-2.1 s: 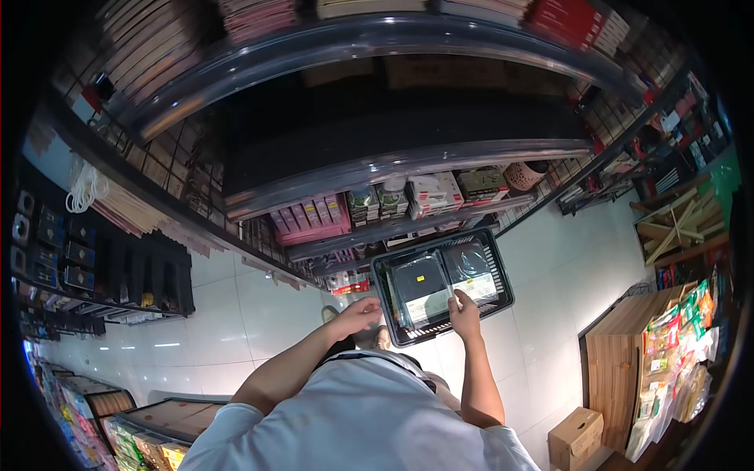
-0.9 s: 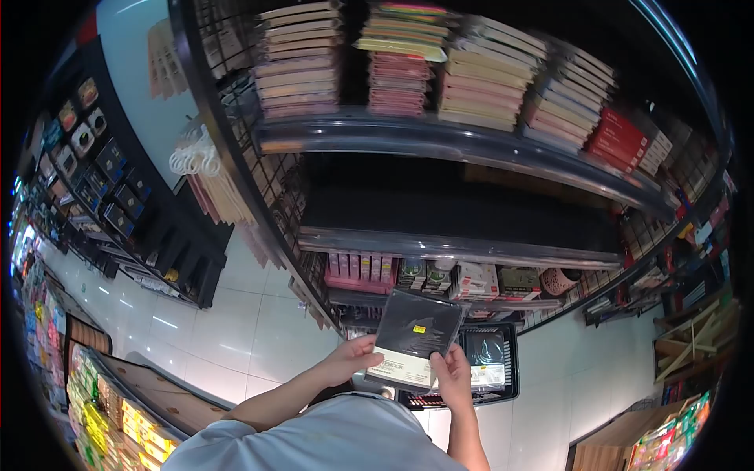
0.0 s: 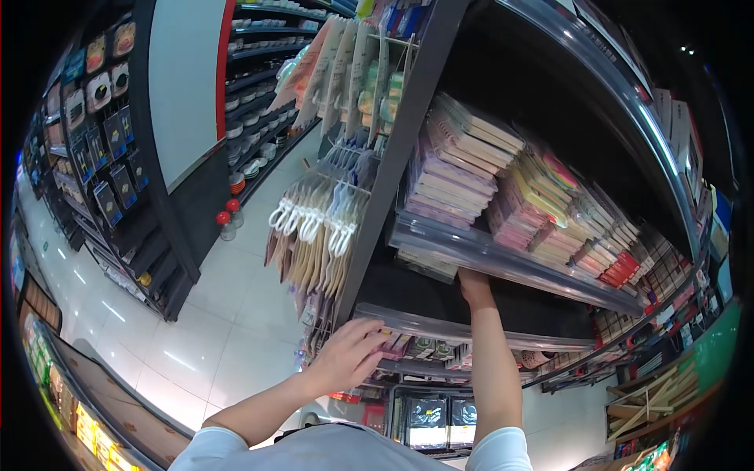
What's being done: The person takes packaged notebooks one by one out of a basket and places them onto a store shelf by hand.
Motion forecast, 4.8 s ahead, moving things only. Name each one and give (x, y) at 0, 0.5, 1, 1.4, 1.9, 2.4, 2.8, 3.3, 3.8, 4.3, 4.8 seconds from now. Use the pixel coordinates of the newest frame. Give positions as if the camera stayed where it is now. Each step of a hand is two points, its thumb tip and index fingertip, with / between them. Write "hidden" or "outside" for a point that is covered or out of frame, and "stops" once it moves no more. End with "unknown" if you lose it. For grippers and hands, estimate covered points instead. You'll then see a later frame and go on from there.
black wrapped notebook with white band: (429, 261) hidden hidden hidden hidden hidden (413, 221) (413, 221) (413, 221) (413, 221) hidden
left hand: (379, 356)/(385, 337) (371, 353)/(379, 338) (371, 354)/(380, 343) (390, 376)/(402, 367) (488, 441)/(503, 437) outside outside (435, 455)/(433, 455) (399, 449)/(397, 449) (399, 447)/(396, 446) (410, 444)/(409, 440)
right hand: (454, 251)/(456, 240) (433, 225)/(441, 215) (405, 224)/(412, 211) (407, 245)/(412, 232) (413, 291)/(415, 289) (374, 385)/(378, 385) (369, 408)/(367, 408) (434, 427)/(449, 423) (426, 432)/(440, 433) (431, 437)/(438, 439) (460, 437)/(461, 437)

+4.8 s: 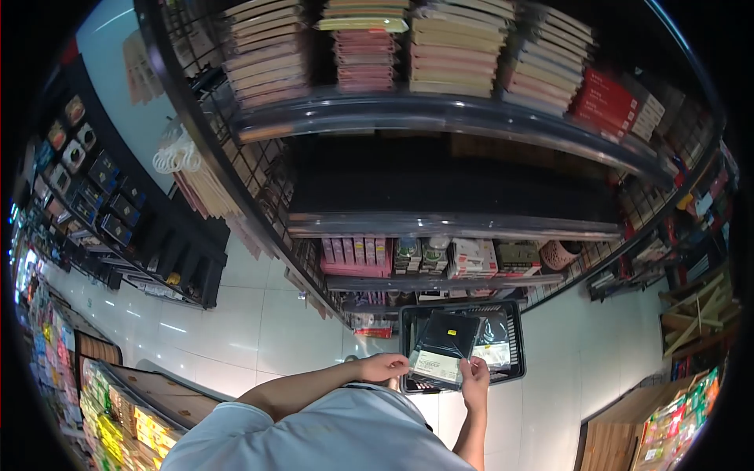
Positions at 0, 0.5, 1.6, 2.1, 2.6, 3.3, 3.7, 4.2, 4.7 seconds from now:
black wrapped notebook with white band: (445, 347) (430, 260) hidden hidden hidden hidden hidden hidden hidden
left hand: (405, 371)/(408, 367) (380, 316)/(392, 291) (333, 197)/(327, 174) (335, 198)/(333, 185) stops
right hand: (463, 360)/(467, 360) (448, 291)/(455, 268) unknown

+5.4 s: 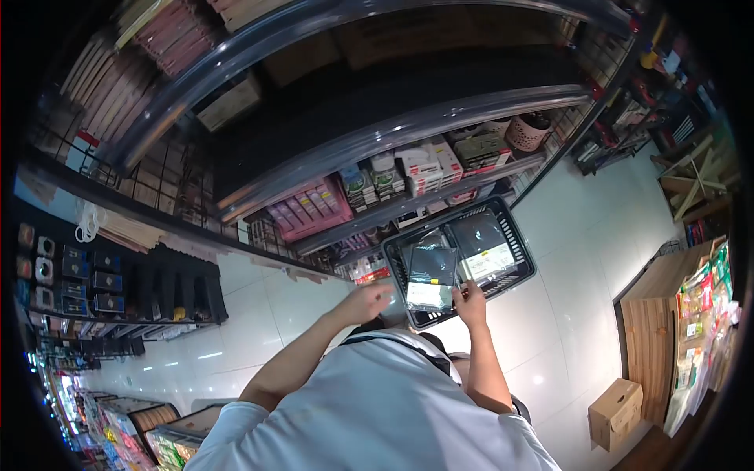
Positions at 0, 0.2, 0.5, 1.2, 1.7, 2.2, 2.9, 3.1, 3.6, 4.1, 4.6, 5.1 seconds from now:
black wrapped notebook with white band: (430, 274) (429, 274) (431, 274) (407, 228) (255, 138) (262, 112) (241, 121) (235, 124) (225, 116) stops
left hand: (388, 301)/(393, 292) (388, 314)/(390, 303) (384, 314)/(386, 307) (363, 291)/(370, 258) (225, 200)/(204, 169) (244, 201)/(228, 175) unknown
right hand: (456, 289)/(469, 281) (440, 294)/(458, 292) (439, 294)/(453, 286) (432, 268)/(430, 242) (272, 122)/(279, 107) (267, 94)/(271, 82) (234, 96)/(229, 79) (242, 92)/(235, 75) (342, 186)/(335, 185) (439, 285)/(455, 273) (438, 284)/(453, 279) (436, 289)/(443, 283)

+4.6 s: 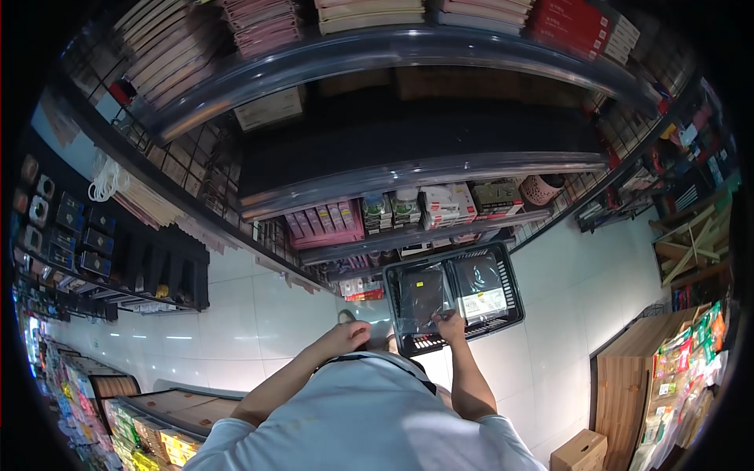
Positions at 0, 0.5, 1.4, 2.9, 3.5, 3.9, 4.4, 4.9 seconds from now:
plain black wrapped notebook: (422, 298) (414, 302) (310, 143) (273, 118) stops
black wrapped notebook with white band: hidden hidden (412, 301) (412, 301) (424, 298) (424, 297) (386, 300) (359, 301)
left hand: (367, 335)/(369, 328) (387, 327)/(391, 309) (262, 245)/(246, 213) (289, 264)/(288, 247) (349, 328)/(353, 318) (355, 330)/(359, 321) (351, 282)/(355, 270) (316, 275)/(316, 251)
right hand: (433, 317)/(447, 314) (437, 322)/(445, 318) (332, 114)/(338, 104) (402, 202)/(397, 212) (426, 312)/(448, 300) (424, 310)/(440, 302) (407, 323)/(419, 311) (388, 319)/(395, 300)

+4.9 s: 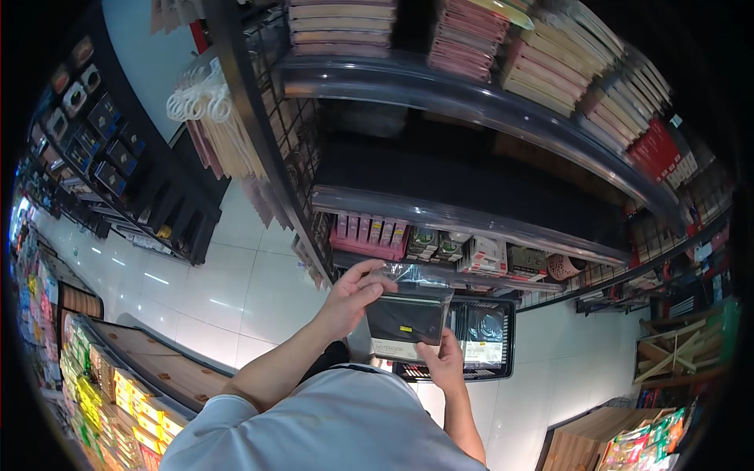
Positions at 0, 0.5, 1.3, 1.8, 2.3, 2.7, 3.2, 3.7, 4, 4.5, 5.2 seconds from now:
black wrapped notebook with white band: (406, 324) (393, 312) (385, 303) (386, 303) (385, 318) (391, 320) (405, 334) (392, 337) (389, 338) (385, 333) (384, 321)
left hand: (378, 288)/(382, 265) (361, 273)/(363, 245) (352, 260)/(354, 245) (353, 250)/(354, 238) (357, 264)/(366, 257) (350, 268)/(366, 269) (386, 296)/(387, 291) (380, 302)/(385, 301) (376, 301)/(382, 304) (355, 296)/(365, 291) (342, 281)/(358, 275)
right hand: (419, 346)/(428, 330) (411, 336)/(419, 318) (407, 361)/(420, 317) (403, 360)/(416, 318) (407, 368)/(419, 337) (408, 370)/(419, 336) (423, 313)/(445, 276) (426, 314)/(425, 305) (428, 318)/(423, 327) (426, 324)/(424, 314) (398, 346)/(399, 328)

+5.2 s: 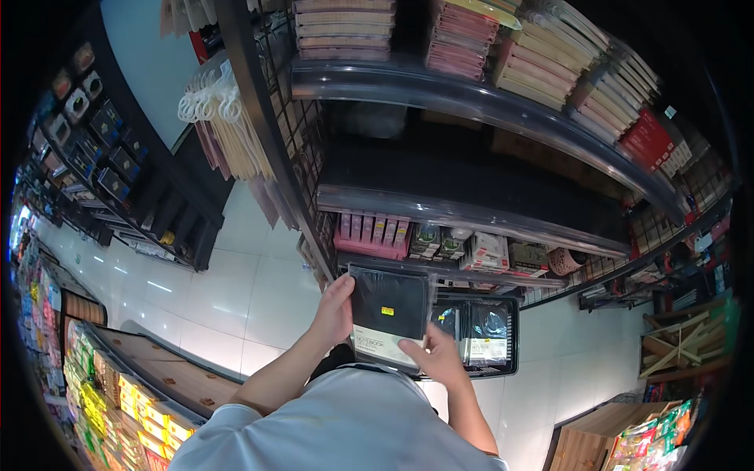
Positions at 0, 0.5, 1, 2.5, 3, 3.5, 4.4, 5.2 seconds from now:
black wrapped notebook with white band: (390, 316) (379, 301) (373, 308) (404, 318) (400, 324) (402, 326) (404, 327) (395, 319)
left hand: (348, 277)/(363, 271) (334, 268)/(366, 254) (344, 291)/(359, 259) (387, 312)/(380, 277) (384, 311)/(376, 269) (391, 313)/(380, 274) (380, 319)/(392, 283) (399, 321)/(416, 327)
right hand: (404, 339)/(405, 322) (411, 337)/(411, 313) (405, 342)/(396, 319) (422, 289)/(430, 291) (415, 303)/(424, 289) (410, 304)/(425, 292) (437, 299)/(428, 296) (459, 303)/(450, 285)

